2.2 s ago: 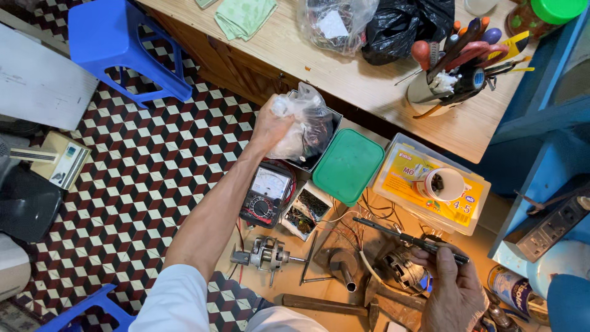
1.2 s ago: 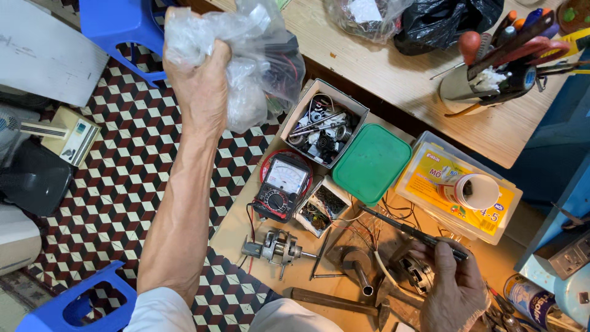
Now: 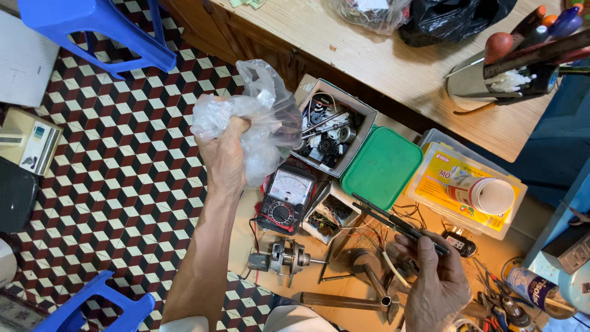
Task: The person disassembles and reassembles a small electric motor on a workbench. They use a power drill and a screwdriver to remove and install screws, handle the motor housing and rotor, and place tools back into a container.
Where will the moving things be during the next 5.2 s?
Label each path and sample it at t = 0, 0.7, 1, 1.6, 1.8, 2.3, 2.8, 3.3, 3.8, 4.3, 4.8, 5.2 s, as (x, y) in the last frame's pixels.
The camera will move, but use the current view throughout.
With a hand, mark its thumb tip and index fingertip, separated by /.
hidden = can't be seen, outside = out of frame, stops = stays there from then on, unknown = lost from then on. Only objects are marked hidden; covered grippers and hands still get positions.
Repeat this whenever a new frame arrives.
bunch of clear plastic bags: (254, 120) (338, 136) (324, 137) (342, 117) stops
bunch of thin dark metal hand tools: (402, 226) (505, 218) outside outside outside outside outside outside outside (573, 71) (581, 77) (499, 87)
white cup full of tools: (484, 81) (484, 81) (484, 81) (512, 58) (504, 60) (486, 58) (486, 56) (502, 47) (502, 59) (496, 54) (501, 63) (480, 81)
left hand: (245, 121)/(235, 109) (337, 132)/(326, 120) (391, 131)/(381, 95) (524, 84)/(492, 61) (504, 75)/(484, 60) (473, 27)/outside (495, 96)/(463, 29) (510, 56)/(484, 21) (504, 61)/(487, 40) (500, 64)/(478, 40) (500, 69)/(480, 40) (484, 75)/(475, 44)
right hand: (427, 242)/(424, 235) (540, 246)/(532, 236) outside outside outside outside outside outside outside outside/(588, 74) (586, 67)/(588, 70) (512, 91)/(517, 93)

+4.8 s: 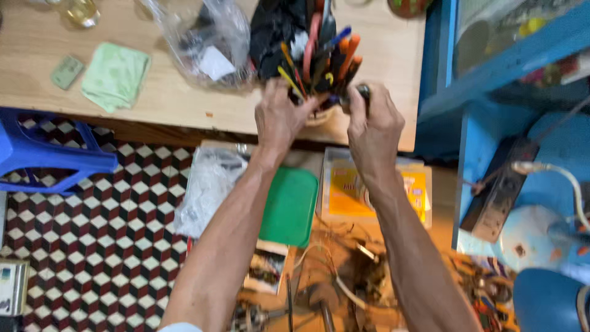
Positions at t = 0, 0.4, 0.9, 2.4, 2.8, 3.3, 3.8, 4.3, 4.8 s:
bunch of thin dark metal hand tools: (352, 95) (325, 112) hidden hidden hidden hidden hidden hidden hidden
white cup full of tools: (317, 92) (313, 113) hidden hidden (351, 95) stops
left hand: (322, 95)/(294, 79) (318, 102)/(296, 82) (268, 166)/(265, 150) outside/(306, 321) outside outside/(403, 322) outside outside outside
right hand: (349, 86)/(354, 87) (336, 111)/(340, 111) (345, 149)/(357, 156) outside outside outside outside outside outside

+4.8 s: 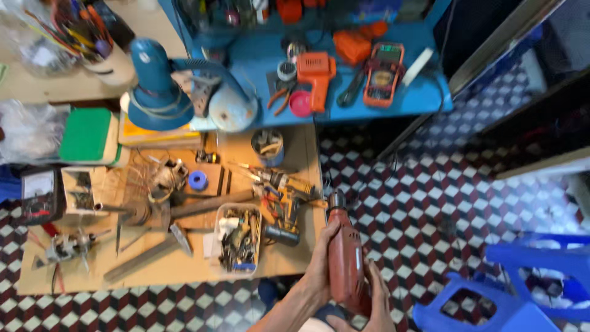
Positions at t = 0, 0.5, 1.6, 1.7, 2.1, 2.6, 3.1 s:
red corded power drill: (346, 258) (357, 213) (407, 91) (406, 86) (407, 67) (417, 57) (417, 57)
left hand: (334, 219)/(355, 229) (372, 199)/(364, 182) (388, 126)/(373, 123) (372, 126)/(360, 122) (328, 106)/(310, 99) (338, 104)/(321, 98) (297, 230)/(286, 230)
right hand: (336, 306)/(377, 262) (369, 262)/(381, 231) (427, 129)/(436, 112) (427, 122)/(436, 105) (429, 98)/(432, 82) (414, 94)/(413, 77) (313, 169)/(306, 158)

